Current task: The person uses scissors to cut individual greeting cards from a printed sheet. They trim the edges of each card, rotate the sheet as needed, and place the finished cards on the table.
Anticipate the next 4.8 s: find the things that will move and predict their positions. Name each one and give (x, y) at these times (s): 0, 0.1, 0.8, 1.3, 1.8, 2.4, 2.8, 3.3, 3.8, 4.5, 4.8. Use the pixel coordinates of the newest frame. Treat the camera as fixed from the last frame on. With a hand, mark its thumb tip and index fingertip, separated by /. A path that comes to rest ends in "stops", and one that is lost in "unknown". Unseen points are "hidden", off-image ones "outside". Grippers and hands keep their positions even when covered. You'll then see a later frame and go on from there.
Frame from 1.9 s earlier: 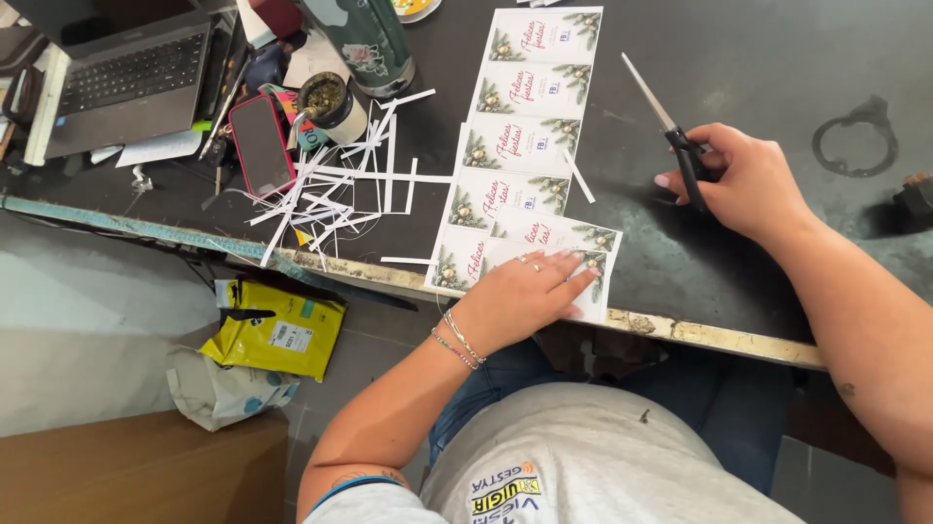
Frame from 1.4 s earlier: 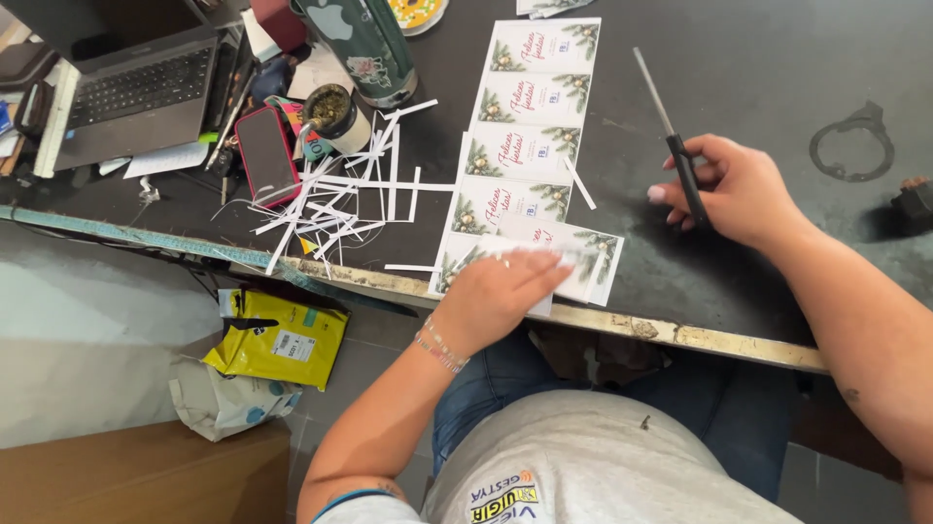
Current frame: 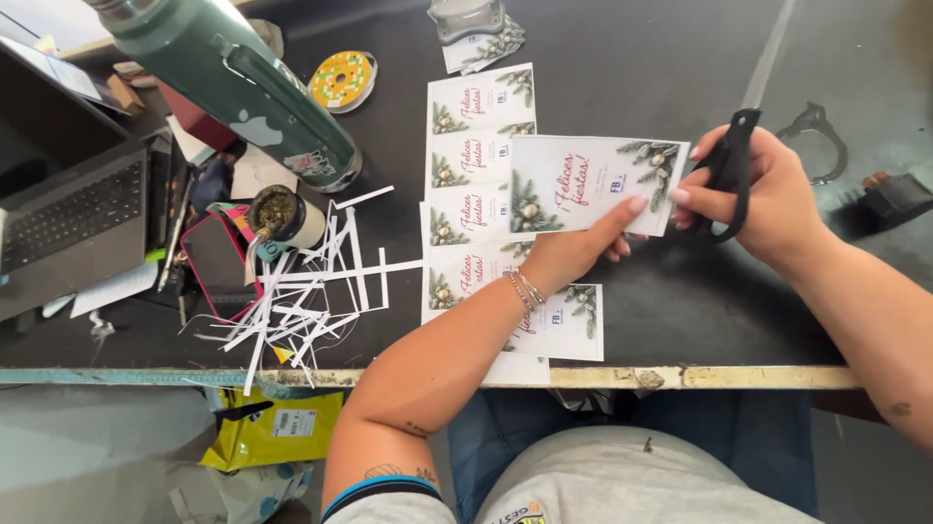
black-handled scissors: (745, 119) (737, 123) (638, 215) stops
Felices fiestas greeting card: (595, 185) (596, 192) (522, 175) (536, 182) (538, 182) (539, 181) (539, 181) (540, 181) (540, 181) (535, 181) (528, 179)
left hand: (640, 202)/(639, 247) (647, 213)/(652, 256) (579, 169)/(600, 195) (609, 191)/(619, 206) (614, 191)/(624, 206) (594, 181)/(631, 208) (597, 181)/(632, 209) (597, 181)/(632, 210) (597, 184)/(634, 209) (597, 184)/(631, 209) (596, 184)/(622, 215)
right hand: (674, 195)/(700, 164) (672, 196)/(694, 166) (623, 266)/(620, 247) (623, 264)/(624, 251) (624, 262)/(624, 249) (621, 259)/(630, 249) (623, 256)/(630, 250) (626, 256)/(627, 246) (628, 254)/(632, 248) (629, 254)/(632, 247) (622, 253)/(631, 246)

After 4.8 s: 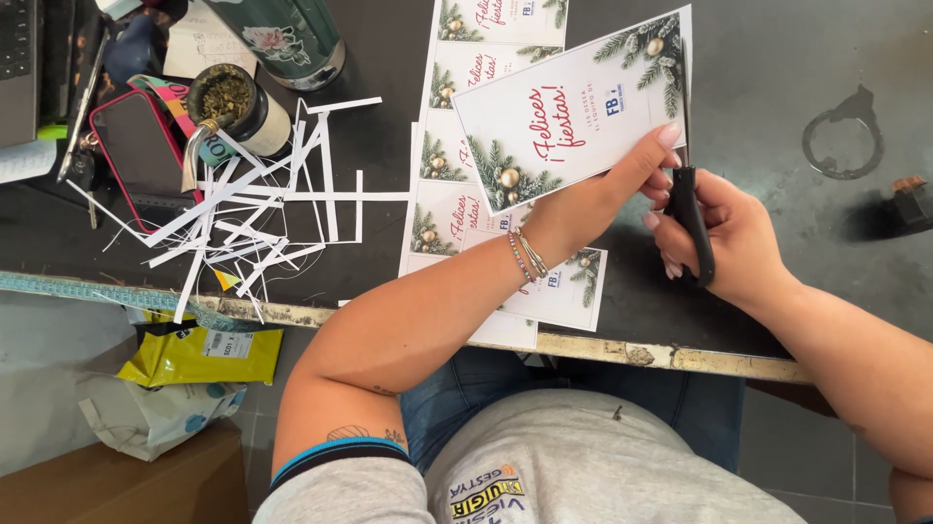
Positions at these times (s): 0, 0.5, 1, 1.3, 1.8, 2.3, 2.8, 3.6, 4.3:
black-handled scissors: (684, 175) (718, 158) (736, 164) (738, 162) (740, 161) (726, 156) (710, 156) (717, 154) (719, 151)
Felices fiestas greeting card: (576, 112) (623, 108) (645, 132) (644, 134) (651, 132) (619, 54) (631, 44) (639, 50) (645, 47)
left hand: (669, 133)/(673, 176) (651, 118)/(649, 203) (671, 147)/(688, 163) (669, 148)/(687, 151) (679, 151)/(688, 190) (618, 82)/(606, 103) (604, 58)/(549, 102) (617, 69)/(558, 108) (621, 67)/(559, 109)
right hand: (650, 220)/(663, 213) (674, 205)/(688, 198) (682, 196)/(690, 194) (682, 194)/(694, 195) (685, 194)/(692, 195) (682, 202)/(694, 199) (682, 209)/(682, 204) (689, 208)/(686, 199) (690, 205)/(690, 196)

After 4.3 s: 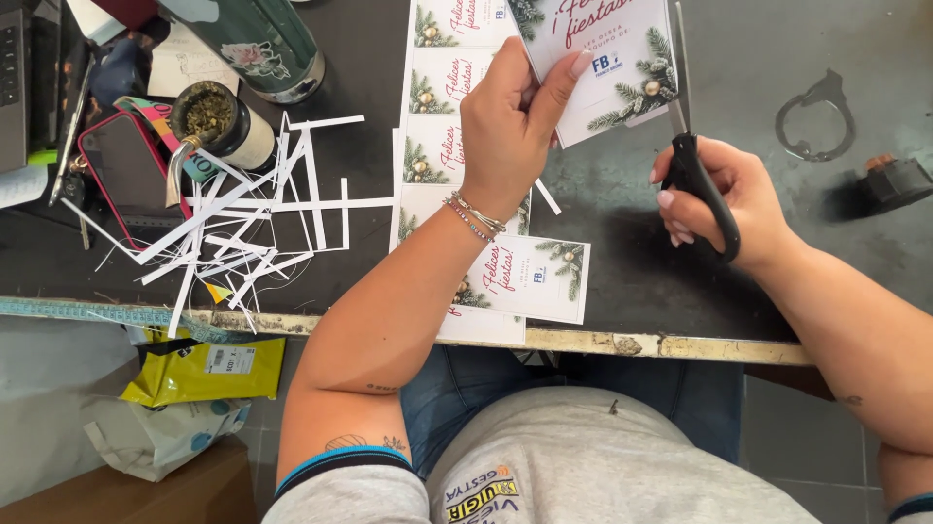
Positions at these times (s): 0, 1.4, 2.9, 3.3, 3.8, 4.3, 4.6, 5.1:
black-handled scissors: (684, 141) (680, 140) (704, 142) (704, 143) (700, 143) (723, 127) stops
Felices fiestas greeting card: (598, 44) (597, 42) (634, 65) (634, 64) (631, 66) (661, 94) stops
left hand: (575, 65)/(522, 108) (574, 62)/(523, 107) (612, 105)/(558, 137) (612, 104)/(561, 136) (611, 102)/(563, 132) (637, 135)/(586, 159) stops
right hand: (660, 195)/(660, 186) (649, 191)/(659, 188) (664, 182)/(669, 179) (660, 183)/(672, 179) (656, 181)/(670, 178) (676, 182)/(685, 162) (669, 179)/(682, 162) (670, 189)/(679, 166)

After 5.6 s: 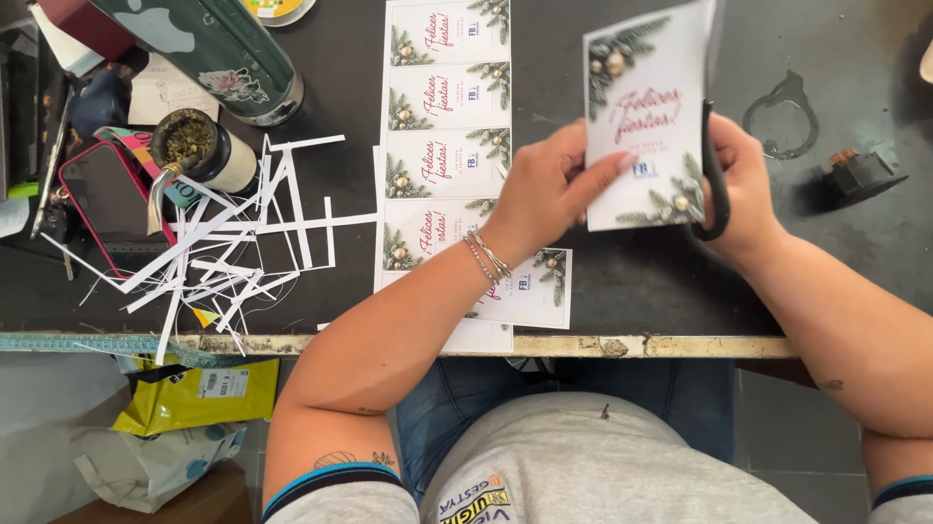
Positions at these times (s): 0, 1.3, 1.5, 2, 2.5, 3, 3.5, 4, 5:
Felices fiestas greeting card: (647, 122) (649, 118) (640, 95) (576, 69) (572, 73) (569, 72) (568, 73) (566, 73) (590, 92)
left hand: (625, 166)/(608, 170) (621, 156)/(605, 161) (597, 123)/(583, 139) (534, 64)/(527, 35) (534, 65)/(536, 34) (533, 66)/(528, 28) (533, 66)/(528, 32) (530, 65)/(525, 30) (556, 89)/(550, 53)
right hand: (664, 175)/(654, 132) (652, 162)/(653, 124) (666, 156)/(675, 153) (688, 159)/(676, 145) (691, 163)/(673, 151) (685, 167)/(676, 155) (688, 166)/(677, 154) (683, 166)/(677, 155) (679, 165)/(673, 158)

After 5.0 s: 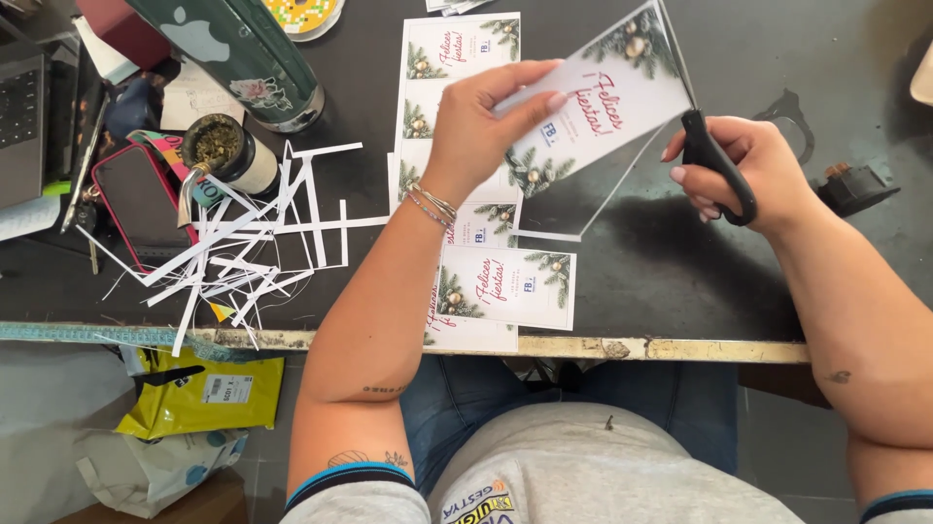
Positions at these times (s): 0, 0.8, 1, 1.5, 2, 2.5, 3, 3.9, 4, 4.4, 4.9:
black-handled scissors: (692, 119) (693, 119) (692, 118) (691, 119) (694, 113) (720, 97) (659, 140) (682, 129) stops
Felices fiestas greeting card: (592, 105) (594, 109) (593, 109) (593, 109) (598, 99) (633, 46) (527, 51) (560, 60) (564, 64) (565, 67) (569, 70)
left hand: (560, 101)/(555, 68) (561, 103)/(558, 71) (560, 103)/(557, 70) (561, 103)/(558, 70) (558, 93)/(557, 59) (609, 156)/(620, 114) (557, 91)/(574, 118) (559, 101)/(557, 112) (563, 104)/(560, 118) (566, 108)/(563, 128) (565, 107)/(551, 138)
right hand: (677, 175)/(671, 168) (675, 173)/(673, 165) (675, 174)/(674, 165) (675, 173)/(673, 166) (678, 167)/(676, 163) (679, 144)/(687, 141) (646, 190)/(647, 182) (680, 183)/(666, 172) stops

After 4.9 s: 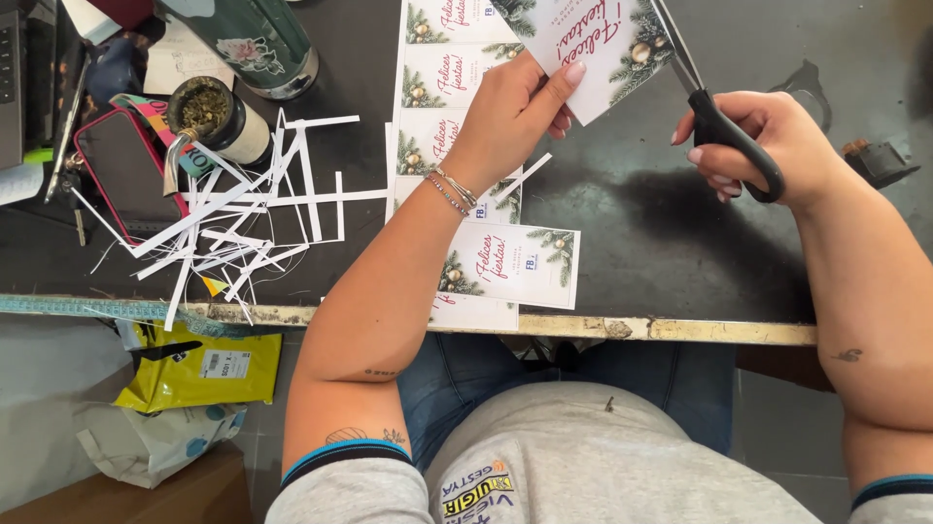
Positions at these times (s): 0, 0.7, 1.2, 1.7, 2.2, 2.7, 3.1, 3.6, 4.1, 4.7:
Felices fiestas greeting card: (583, 29) (589, 38) (592, 40) (594, 40) (587, 34) (619, 53) stops
left hand: (577, 70)/(561, 105) (576, 70)/(556, 100) (576, 69)/(555, 101) (577, 67)/(554, 103) (561, 58)/outside (599, 97)/(601, 32) (602, 101)/(596, 34) (599, 102)/(589, 34) stops
right hand: (694, 156)/(682, 148) (693, 156)/(683, 151) (689, 157)/(683, 150) (680, 158)/(682, 151) (666, 159)/(670, 154) (674, 156)/(669, 147) (674, 158)/(669, 149) (672, 156)/(672, 150) stops

